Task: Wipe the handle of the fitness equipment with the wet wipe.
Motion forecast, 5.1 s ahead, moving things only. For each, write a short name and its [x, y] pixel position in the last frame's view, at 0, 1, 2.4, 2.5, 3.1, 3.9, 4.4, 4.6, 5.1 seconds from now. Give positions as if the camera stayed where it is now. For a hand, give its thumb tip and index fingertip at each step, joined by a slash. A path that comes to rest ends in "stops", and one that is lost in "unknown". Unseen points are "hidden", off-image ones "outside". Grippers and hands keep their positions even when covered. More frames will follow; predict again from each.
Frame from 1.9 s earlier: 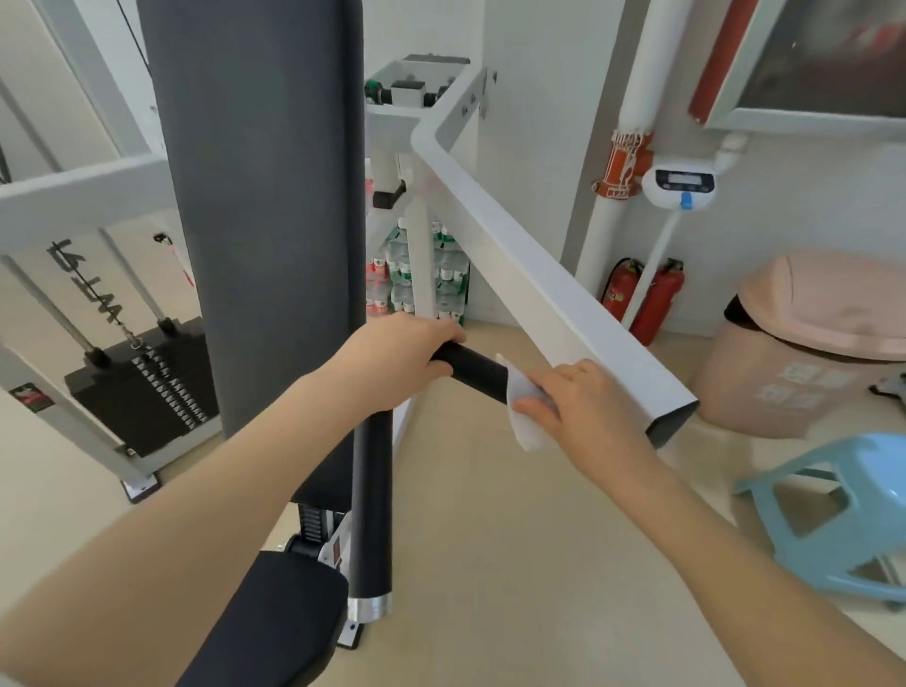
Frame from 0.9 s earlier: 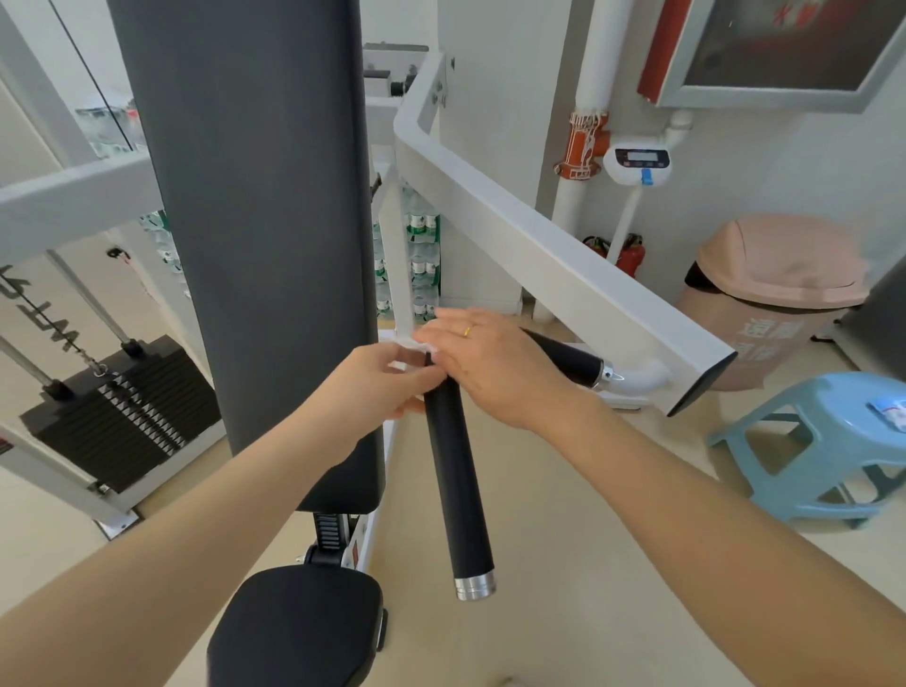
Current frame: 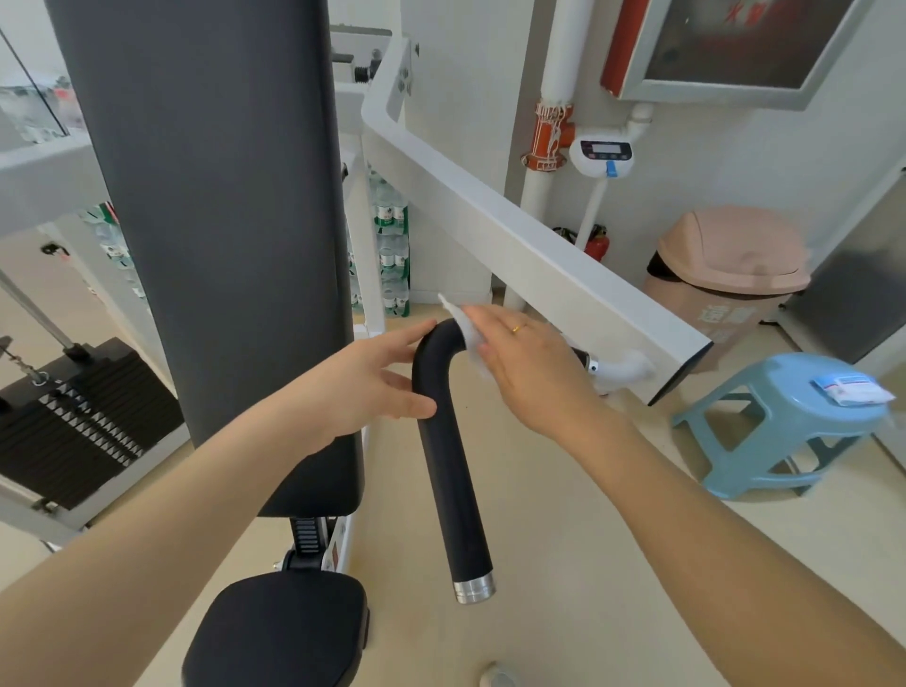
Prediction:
white wet wipe: [466, 331] [426, 424] [412, 494] [421, 504] [441, 336] [540, 351] [537, 345] [422, 334] [426, 372]
left hand: [437, 406]/[453, 313] [391, 408]/[401, 392] [413, 392]/[418, 391] [412, 381]/[414, 388] [405, 341]/[408, 332] [439, 354]/[448, 318] [440, 352]/[449, 321] [436, 354]/[444, 329] [389, 413]/[419, 363]
right hand: [487, 341]/[468, 303] [431, 463]/[429, 388] [426, 539]/[394, 478] [447, 549]/[426, 516] [446, 342]/[438, 317] [528, 361]/[553, 339] [534, 354]/[548, 339] [434, 313]/[427, 296] [440, 342]/[428, 337]

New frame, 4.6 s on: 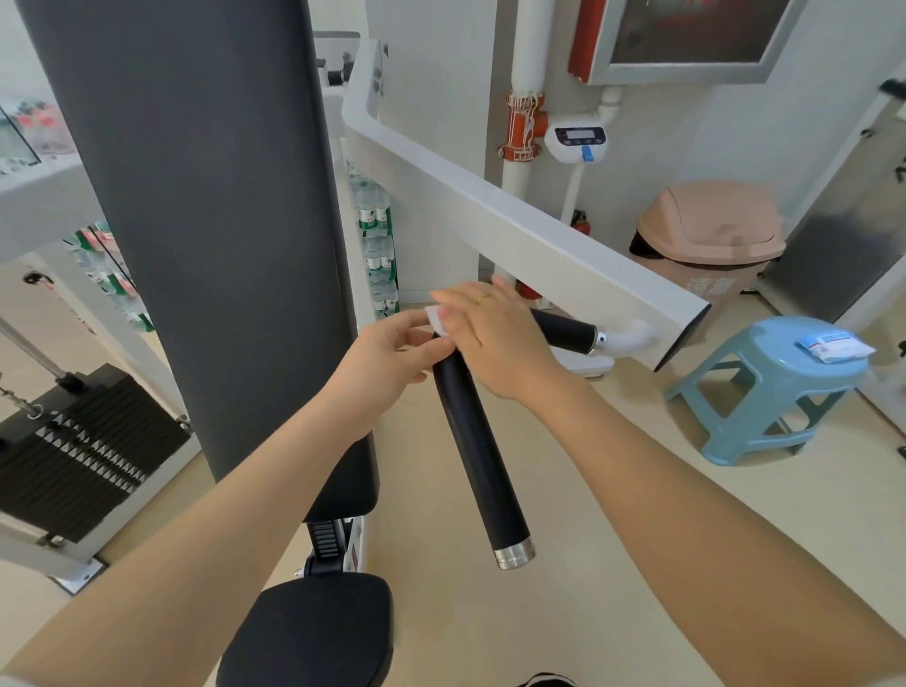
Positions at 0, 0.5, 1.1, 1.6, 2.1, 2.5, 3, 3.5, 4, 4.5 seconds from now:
white wet wipe: [436, 320] [447, 354] [465, 388] [510, 528] [435, 416] [527, 317] [384, 428] [121, 597] outside outside
left hand: [454, 337]/[458, 313] [414, 398]/[437, 348] [441, 423]/[449, 397] [444, 524]/[473, 476] [442, 444]/[424, 392] [471, 392]/[436, 327] [435, 436]/[413, 400] [76, 624]/[82, 645] outside outside
right hand: [447, 299]/[436, 284] [459, 323]/[444, 322] [454, 386]/[439, 404] [489, 528]/[492, 547] [466, 436]/[420, 389] [540, 331]/[529, 292] [416, 423]/[372, 403] [137, 555]/[144, 533] outside outside

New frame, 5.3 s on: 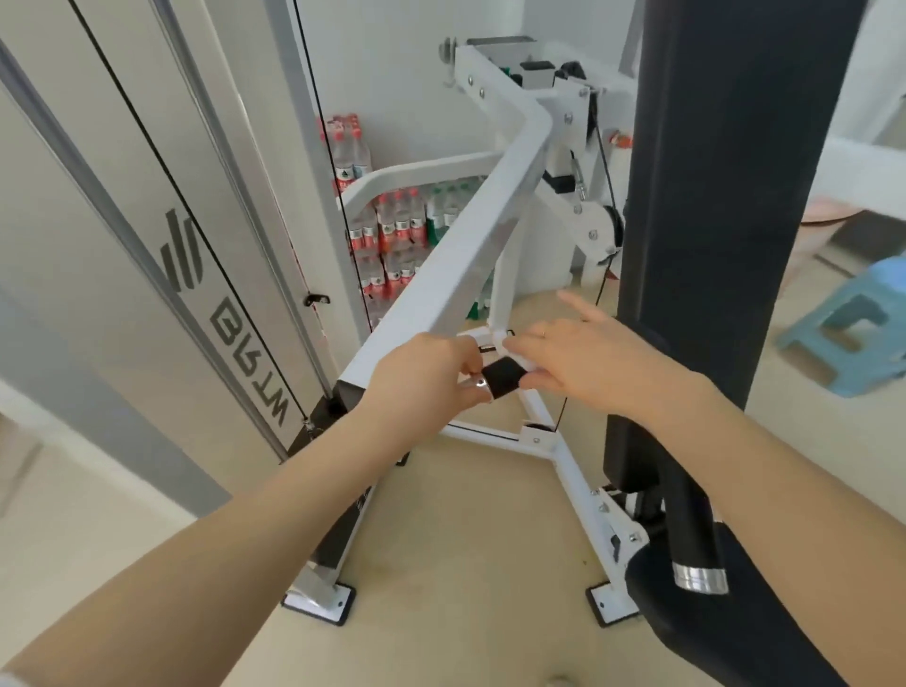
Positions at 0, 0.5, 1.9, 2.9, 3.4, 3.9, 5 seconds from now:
white wet wipe: [575, 373] [532, 380] [653, 367] [657, 445] [693, 545] [665, 444] [547, 375]
left hand: [494, 382]/[478, 363] [492, 381]/[469, 364] [562, 380]/[575, 329] [647, 422]/[657, 367] [634, 505]/[669, 455] [613, 444]/[640, 406] [481, 393]/[474, 361]
right hand: [521, 375]/[509, 348] [543, 364]/[496, 331] [650, 343]/[633, 377] [669, 431]/[625, 439] [686, 516]/[664, 519] [668, 427]/[647, 424] [562, 352]/[518, 320]

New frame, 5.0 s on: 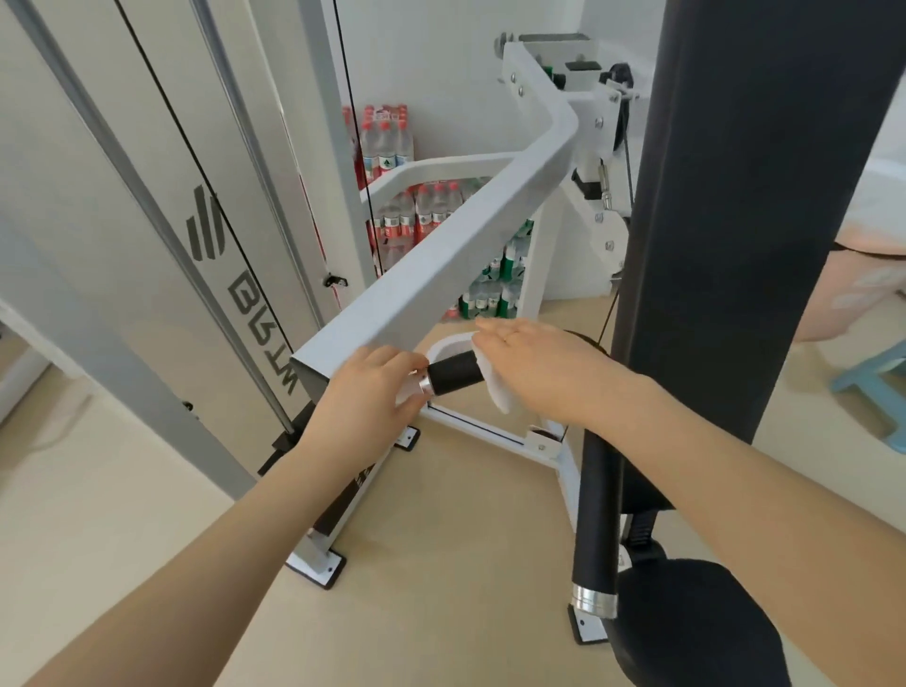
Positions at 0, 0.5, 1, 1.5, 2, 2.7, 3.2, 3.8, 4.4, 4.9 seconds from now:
white wet wipe: [494, 380] [440, 406] [459, 396] [442, 417] hidden hidden [580, 383] [665, 380] [619, 397] [586, 535]
left hand: [424, 388]/[426, 357] [417, 395]/[407, 389] [414, 400]/[406, 387] [415, 409]/[409, 388] [415, 401]/[407, 388] [408, 396]/[411, 366] [552, 385]/[548, 350] [569, 362]/[577, 353] [595, 391]/[592, 371] [590, 390]/[604, 382]
right hand: [511, 360]/[476, 323] [472, 403]/[469, 386] [486, 387]/[480, 348] [428, 432]/[430, 327] [458, 371]/[459, 340] [553, 348]/[544, 323] [577, 402]/[583, 416] [660, 379]/[662, 363] [628, 374]/[587, 376] [599, 516]/[560, 512]

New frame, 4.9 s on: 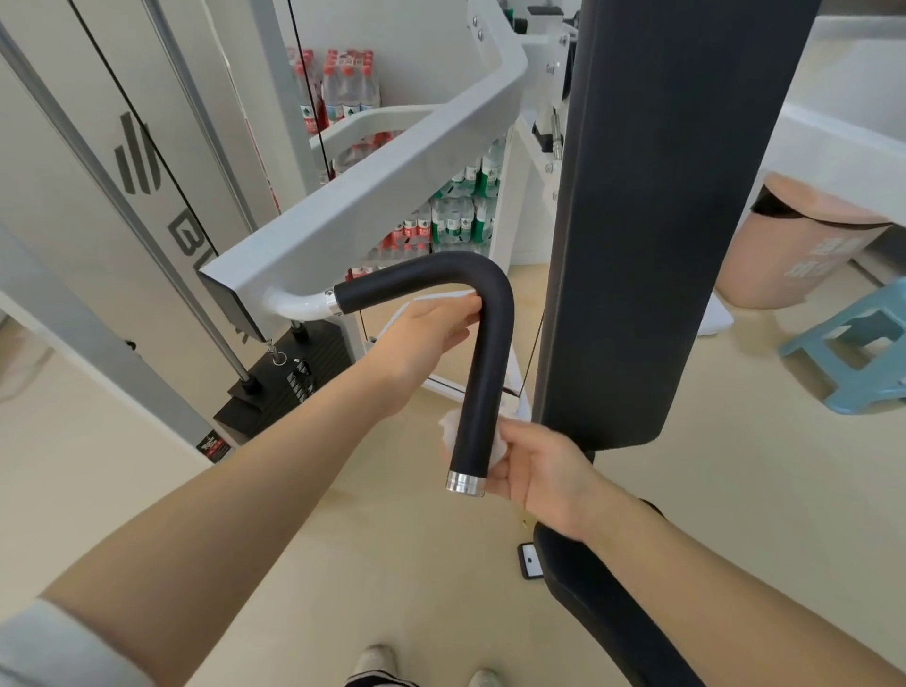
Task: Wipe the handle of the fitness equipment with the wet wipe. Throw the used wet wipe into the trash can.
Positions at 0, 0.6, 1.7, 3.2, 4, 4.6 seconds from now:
white wet wipe: [473, 436] [514, 290] [508, 372] [570, 567] outside outside
left hand: [480, 303]/[495, 298] [449, 284]/[486, 295] [471, 383]/[484, 342] [453, 547]/[491, 529] outside outside
right hand: [485, 419]/[453, 418] [514, 296]/[504, 271] [493, 381]/[479, 352] [596, 509]/[549, 518] outside outside

